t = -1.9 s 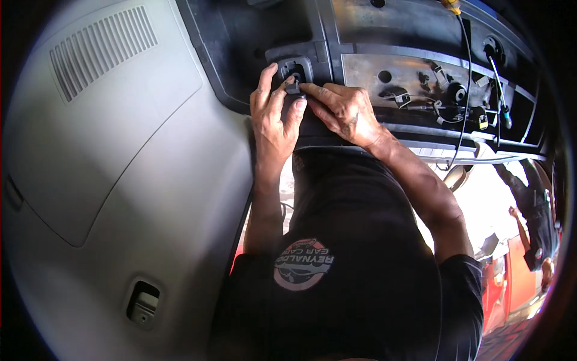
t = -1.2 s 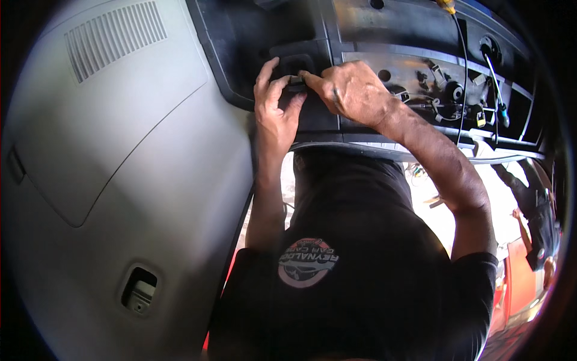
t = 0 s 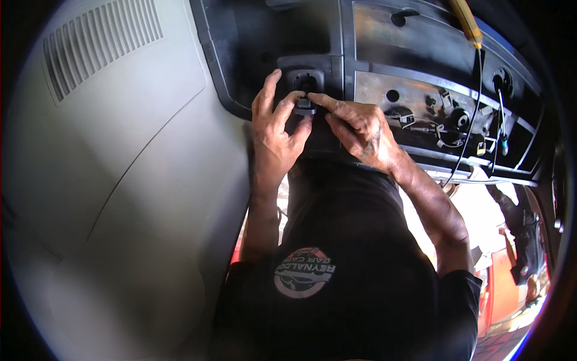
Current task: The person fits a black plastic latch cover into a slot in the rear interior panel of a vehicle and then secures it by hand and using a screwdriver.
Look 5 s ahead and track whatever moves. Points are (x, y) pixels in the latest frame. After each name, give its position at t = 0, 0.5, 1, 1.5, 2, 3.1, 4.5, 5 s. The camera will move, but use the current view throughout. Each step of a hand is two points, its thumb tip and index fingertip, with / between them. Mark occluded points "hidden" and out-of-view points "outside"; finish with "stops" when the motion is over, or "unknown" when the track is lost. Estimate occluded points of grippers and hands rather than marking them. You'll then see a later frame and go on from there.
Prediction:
black plastic latch cover: (307, 94) (309, 92) (310, 96) (311, 100) (311, 100) (304, 90) (306, 79) (307, 72)
small metal bolt: hidden (359, 89) (315, 88) hidden hidden hidden hidden hidden
left hand: (307, 116)/(300, 94) (308, 114)/(304, 94) (308, 112)/(304, 92) (310, 115)/(302, 95) (310, 114)/(302, 96) (315, 106)/(297, 86) (324, 91)/(290, 59) (325, 92)/(295, 67)
right hand: (332, 120)/(315, 95) (365, 93)/(357, 81) (335, 94)/(318, 77) (330, 94)/(319, 85) (330, 94)/(321, 88) (320, 82)/(313, 78) (317, 70)/(309, 64) (316, 64)/(291, 56)

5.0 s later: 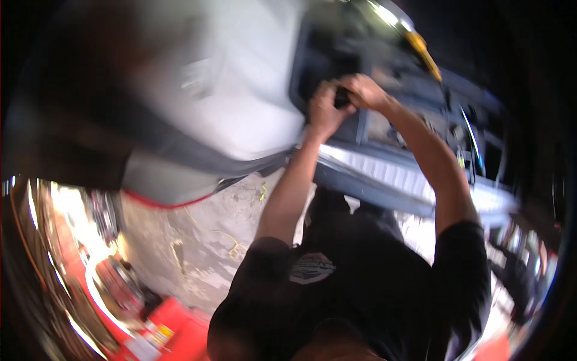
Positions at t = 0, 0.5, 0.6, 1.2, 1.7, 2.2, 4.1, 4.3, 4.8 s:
black plastic latch cover: (342, 96) (341, 94) (346, 88) (345, 89) (343, 93) (344, 91) (323, 98) stops
left hand: (351, 108)/(339, 85) (352, 106)/(333, 81) (354, 104)/(336, 78) (355, 104)/(337, 77) (354, 104)/(335, 79) (354, 105)/(336, 79) (341, 105)/(327, 83) stops
right hand: (347, 95)/(334, 87) (350, 88)/(340, 85) (351, 86)/(343, 83) (350, 86)/(345, 82) (351, 89)/(347, 86) (351, 88)/(345, 84) (330, 98)/(323, 88) (324, 96)/(319, 88) (326, 94)/(323, 88)

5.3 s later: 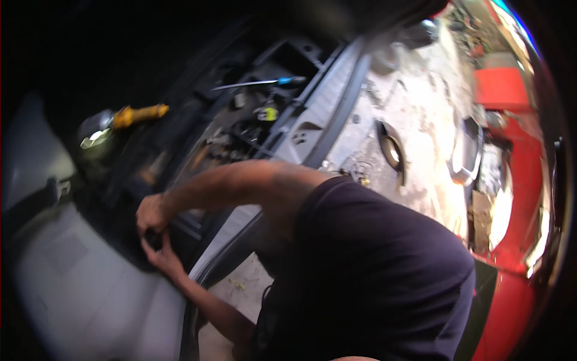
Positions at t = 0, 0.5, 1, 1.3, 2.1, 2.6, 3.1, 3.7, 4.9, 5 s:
black plastic latch cover: (153, 238) (154, 237) (155, 235) (154, 236) (151, 217) (151, 216) (151, 215) (149, 209) (152, 242) (151, 243)
left hand: (162, 234)/(142, 234) (164, 230)/(143, 230) (166, 228)/(145, 227) (166, 227)/(142, 227) (167, 211)/(138, 217) (167, 212)/(139, 217) (167, 211)/(139, 216) (167, 208)/(139, 213) (158, 236)/(145, 236) (157, 237)/(144, 238)
right hand: (153, 235)/(146, 236) (154, 230)/(145, 237) (154, 225)/(145, 233) (154, 221)/(141, 229) (150, 213)/(146, 215) (149, 210)/(145, 211) (147, 209)/(143, 213) (147, 205)/(142, 206) (155, 233)/(148, 230) (154, 234)/(148, 233)

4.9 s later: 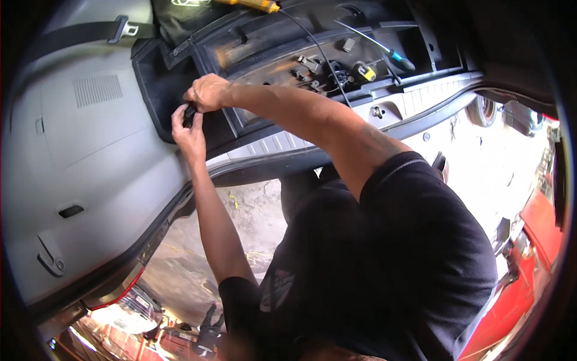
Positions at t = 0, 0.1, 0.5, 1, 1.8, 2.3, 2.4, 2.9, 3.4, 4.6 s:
metal T-handle wrench: (392, 73) (392, 73) (392, 73) (384, 69) (373, 64) (386, 37) (407, 31) (325, 31) (149, 99) (147, 86)
right hand: (198, 108)/(193, 103) (196, 109)/(191, 105) (196, 108)/(190, 106) (343, 49)/(342, 38) (390, 60)/(390, 66) (397, 51)/(392, 52) (412, 46)/(408, 42) outside (143, 77)/(151, 64) (116, 61)/(114, 55)

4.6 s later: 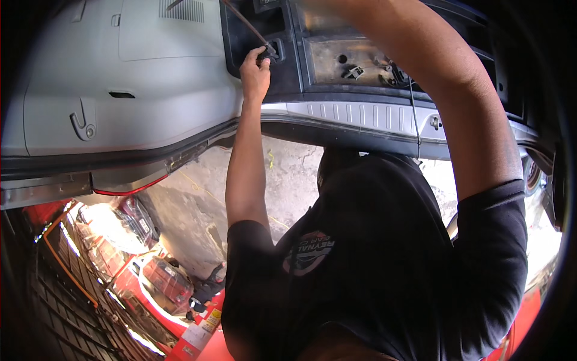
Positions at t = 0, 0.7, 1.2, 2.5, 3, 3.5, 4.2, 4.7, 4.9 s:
metal T-handle wrench: (238, 15) (235, 22) (237, 20) (275, 8) (296, 11) (298, 15) (293, 12) (283, 14) (282, 15)
left hand: (266, 60)/(264, 49) (264, 56)/(263, 49) (265, 55)/(263, 49) (265, 48)/(265, 44) (268, 43)/(268, 46) (268, 42)/(265, 45) (270, 41)/(266, 45) (273, 47)/(272, 44) (273, 47)/(270, 44)
right hand: outside outside outside outside outside (321, 0)/outside outside outside (286, 0)/outside

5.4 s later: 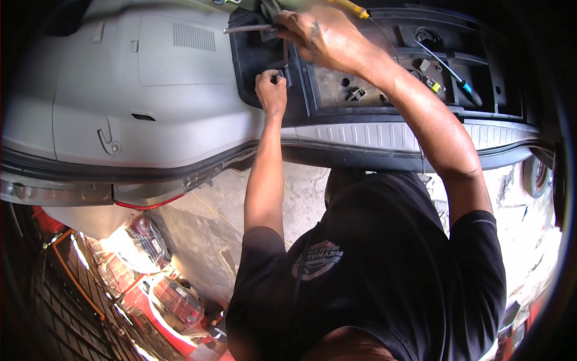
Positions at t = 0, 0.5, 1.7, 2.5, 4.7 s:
metal T-handle wrench: (286, 47) (285, 40) (242, 65) (231, 80) (243, 64)
left hand: (281, 76)/(276, 74) (279, 88)/(275, 87) (293, 81)/(281, 72) stops
right hand: (289, 32)/(297, 28) (290, 26)/(297, 21) (236, 42)/(239, 37) (225, 52)/(231, 42) (215, 44)/(209, 36)

